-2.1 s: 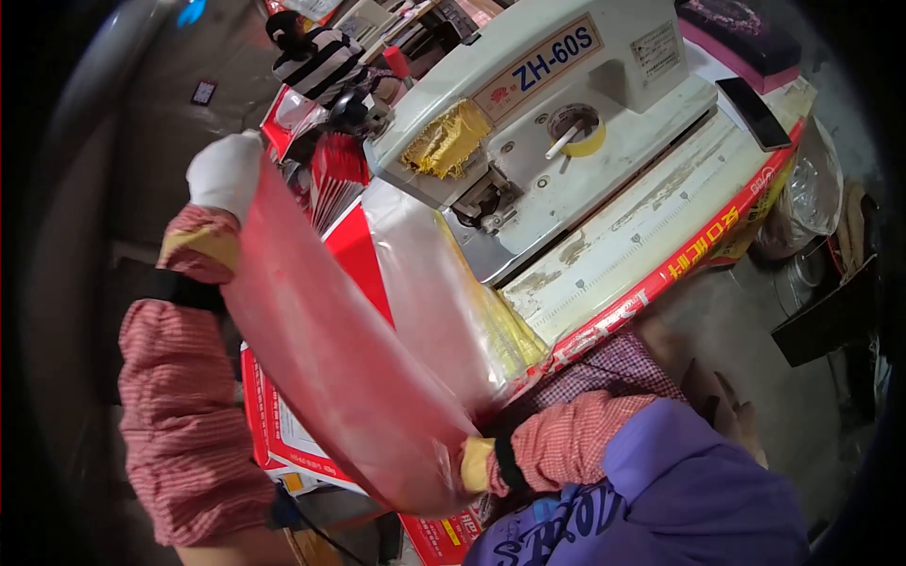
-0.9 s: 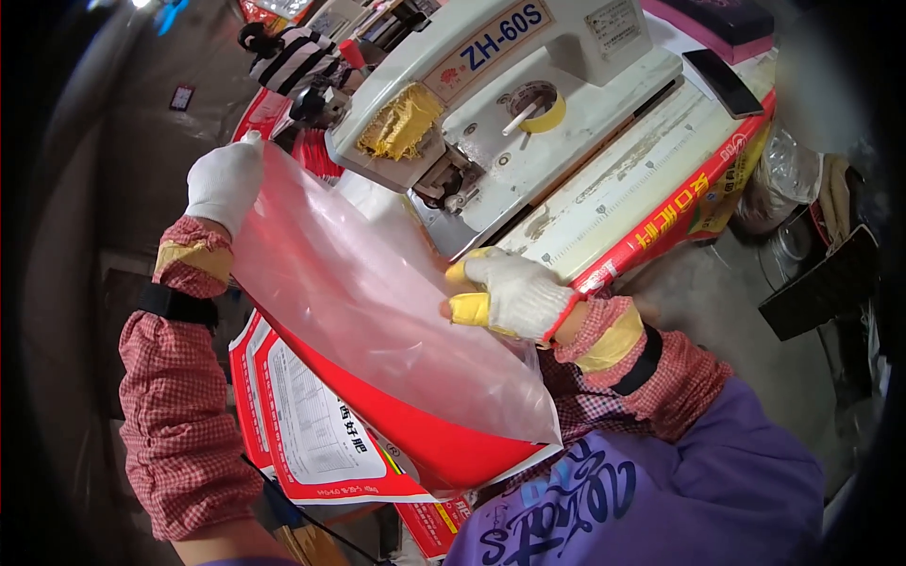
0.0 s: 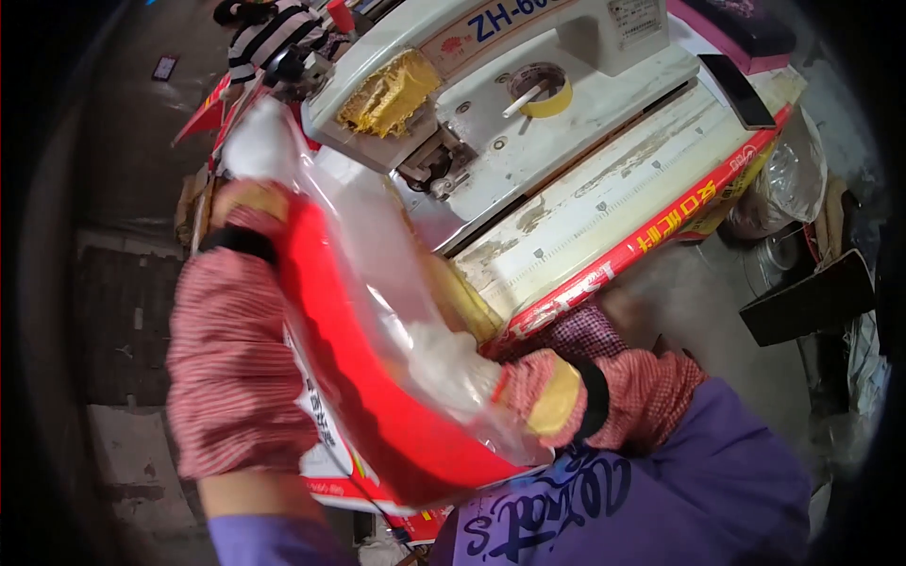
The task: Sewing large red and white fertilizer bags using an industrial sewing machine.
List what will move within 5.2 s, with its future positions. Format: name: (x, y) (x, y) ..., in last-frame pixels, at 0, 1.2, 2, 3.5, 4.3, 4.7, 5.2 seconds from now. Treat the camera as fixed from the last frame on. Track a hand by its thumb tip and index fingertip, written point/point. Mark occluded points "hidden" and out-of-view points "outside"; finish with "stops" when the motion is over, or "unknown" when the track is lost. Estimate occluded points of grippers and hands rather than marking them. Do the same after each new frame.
red and white LUXI fertilizer bag with liner: (368, 361) (390, 337) (389, 327) (323, 270) (312, 305) (309, 314) (304, 329)
left hand: (282, 127)/(275, 125) (399, 196)/(399, 196) (440, 256)/(447, 212) (304, 375)/(292, 370) (464, 494)/(461, 485) (516, 481)/(493, 475) (513, 483)/(498, 461)
right hand: (410, 366)/(403, 340) (564, 377)/(558, 344) (430, 229)/(428, 225) (428, 251)/(434, 235) (425, 262)/(427, 249) (441, 257)/(438, 241) (463, 253)/(456, 224)

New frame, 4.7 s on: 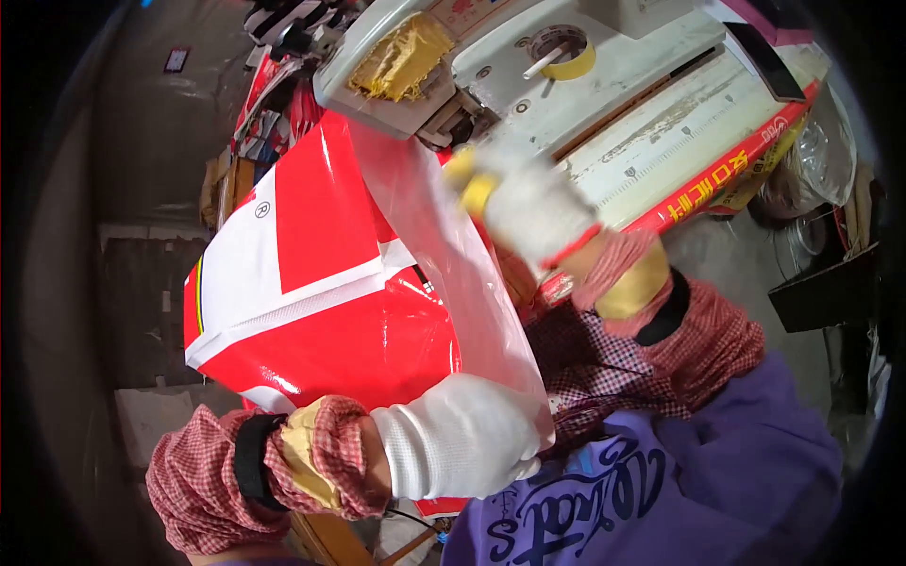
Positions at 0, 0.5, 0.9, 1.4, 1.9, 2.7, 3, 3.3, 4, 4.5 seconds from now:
red and white LUXI fertilizer bag with liner: (326, 283) (323, 294) (328, 286) (303, 240) (324, 255) (340, 268) (308, 225) (259, 210) (257, 342) (322, 393)
left hand: (533, 459)/(510, 452) (530, 461)/(517, 438) (523, 452)/(515, 443) (472, 364)/(467, 354) (512, 383)/(500, 369) (450, 407)/(450, 402) (488, 305)/(483, 303) (390, 199)/(386, 203) (201, 423)/(176, 426) (383, 486)/(394, 466)
right hand: (462, 222)/(460, 206) (488, 219)/(481, 190) (468, 223)/(476, 201) (447, 239)/(448, 234) (448, 291)/(442, 293) (470, 230)/(476, 221) (466, 212)/(466, 206) (425, 242)/(410, 182) (320, 428)/(347, 422) (447, 357)/(437, 367)

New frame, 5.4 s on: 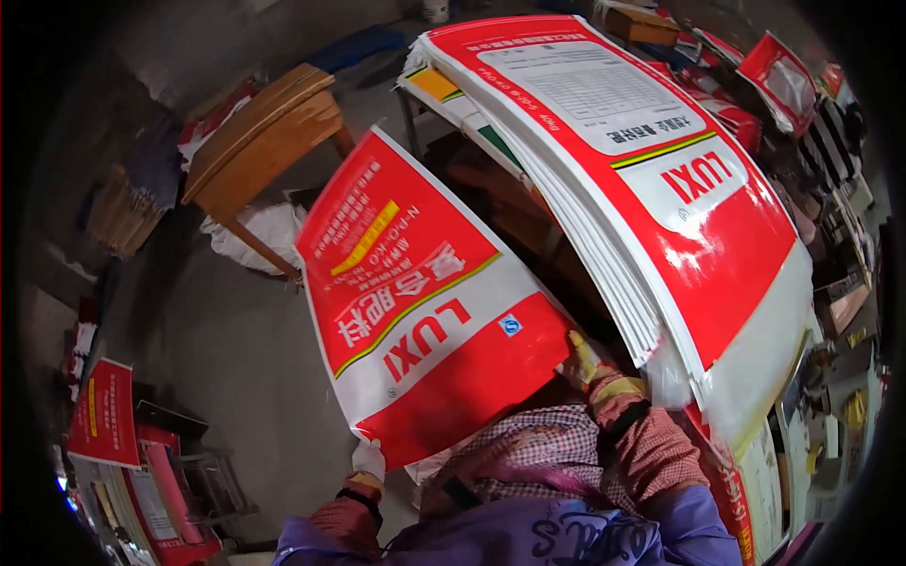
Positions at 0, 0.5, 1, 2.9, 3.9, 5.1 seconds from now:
red and white LUXI fertilizer bag with liner: (418, 304) (427, 308) (434, 330) stops
red and white LUXI fertilizer bag with liner: (651, 149) (651, 149) (651, 149) (662, 169) (642, 155) (617, 202)
left hand: (375, 440)/(371, 441) (383, 396)/(373, 400) (377, 401)/(366, 395) (738, 366)/(754, 337) (759, 284)/(749, 280) (822, 300)/(828, 296)
right hand: (565, 342)/(562, 333) (597, 346)/(590, 343) (582, 376)/(574, 369) (768, 333)/(769, 347) (753, 305)/(742, 316) (780, 256)/(787, 243)

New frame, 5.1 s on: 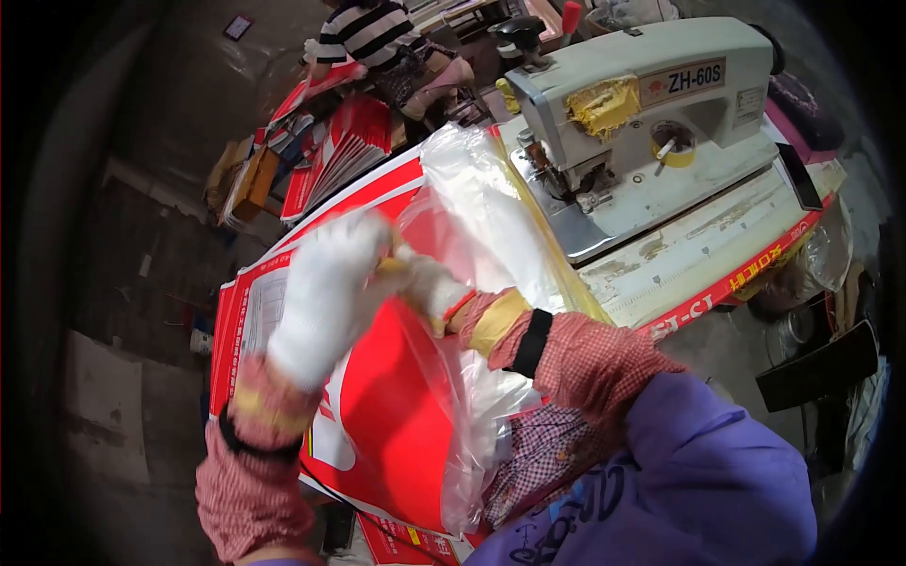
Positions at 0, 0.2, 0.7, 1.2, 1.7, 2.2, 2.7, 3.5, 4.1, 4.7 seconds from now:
red and white LUXI fertilizer bag with liner: (354, 375) (350, 379) (370, 370) (436, 344) (483, 370) (445, 383) (505, 365) (510, 328) (525, 306) (497, 251)
left hand: (396, 271)/(394, 253) (418, 248)/(421, 237) (382, 173)/(380, 171) (338, 42)/(322, 49) (372, 53)/(353, 63) (358, 55)/(353, 51) (505, 188)/(512, 183) (514, 166)/(511, 160) (590, 204)/(592, 196) (622, 385)/(582, 359)
right hand: (378, 275)/(369, 255) (385, 332)/(360, 315) (379, 378)/(366, 370) (541, 389)/(535, 384) (592, 317)/(585, 270) (519, 340)/(516, 329) (674, 383)/(660, 367) (655, 345)/(638, 325) (578, 233)/(568, 224) (542, 250)/(543, 243)

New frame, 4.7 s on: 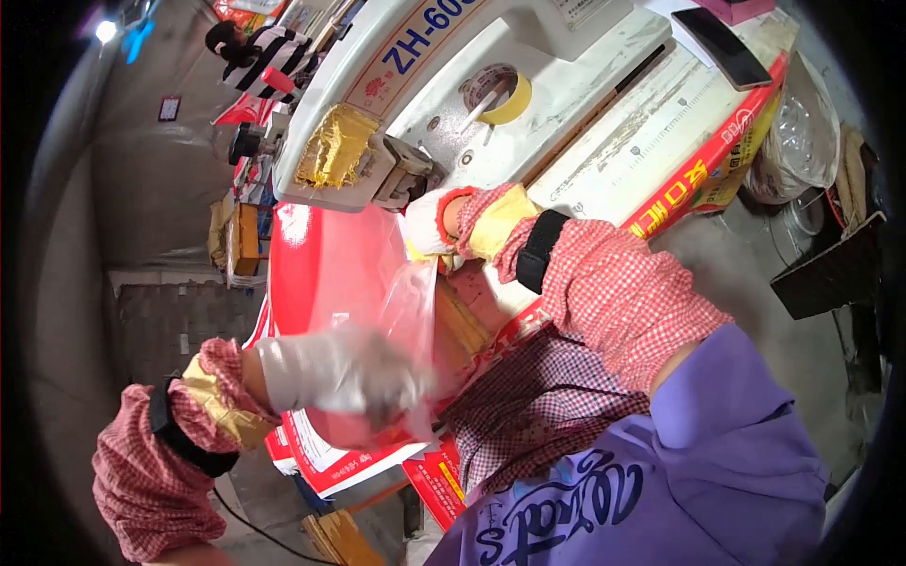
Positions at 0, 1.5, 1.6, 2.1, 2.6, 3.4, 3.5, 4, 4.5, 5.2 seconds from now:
red and white LUXI fertilizer bag with liner: (340, 304) (347, 347) (340, 356) (350, 351) (336, 333) (337, 333) (332, 334) (343, 351) (326, 298) (284, 363)
left hand: (408, 421)/(395, 391) (509, 501)/(513, 486) (500, 502)/(503, 484) (487, 484)/(492, 474) (350, 475)/(342, 463) (468, 466)/(468, 455) (494, 458)/(493, 451) (329, 320)/(329, 304) (451, 353)/(449, 349) (175, 433)/(174, 422)
right hand: (429, 256)/(434, 245) (494, 429)/(492, 409) (429, 346)/(420, 339) (448, 256)/(444, 230) (432, 278)/(437, 271) (390, 304)/(380, 286) (380, 321)/(366, 309) (468, 270)/(460, 284) (423, 250)/(418, 247) (347, 284)/(349, 280)

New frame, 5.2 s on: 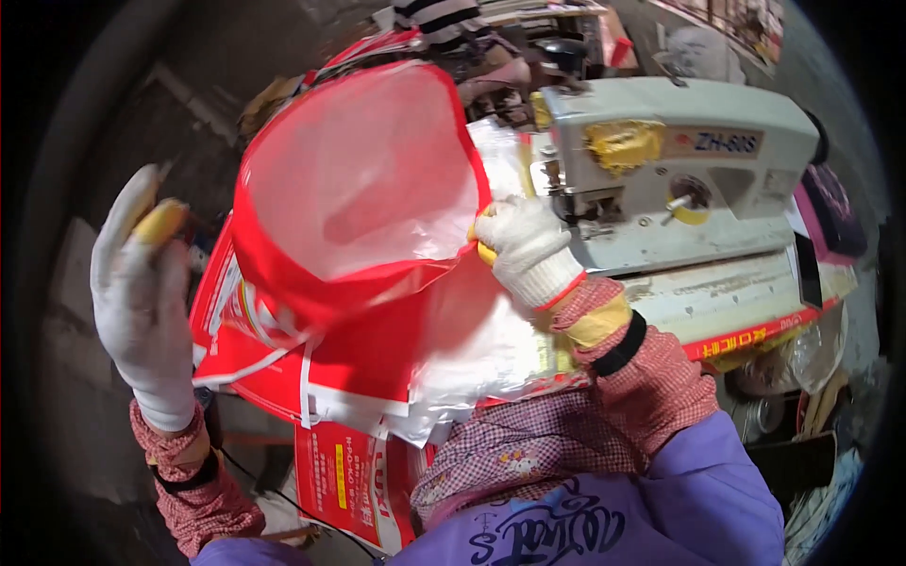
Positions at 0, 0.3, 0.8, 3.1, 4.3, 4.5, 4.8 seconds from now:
red and white LUXI fertilizer bag with liner: (326, 262) (323, 262) (343, 285) (385, 490) stops
red and white LUXI fertilizer bag with liner: (354, 375) (354, 375) (354, 375) (354, 375) (305, 310) (299, 306) (299, 289)
left hand: (169, 240)/(180, 222) (253, 394)/(300, 394) (222, 360)/(229, 349) outside/(440, 563) (431, 400)/(424, 379) (396, 397)/(396, 389) (405, 393)/(407, 385)
right hand: (488, 236)/(488, 234) (442, 311)/(455, 323) (495, 401)/(498, 396) (438, 454)/(436, 451) (510, 344)/(495, 343) (492, 313)/(486, 327) (452, 294)/(457, 300)

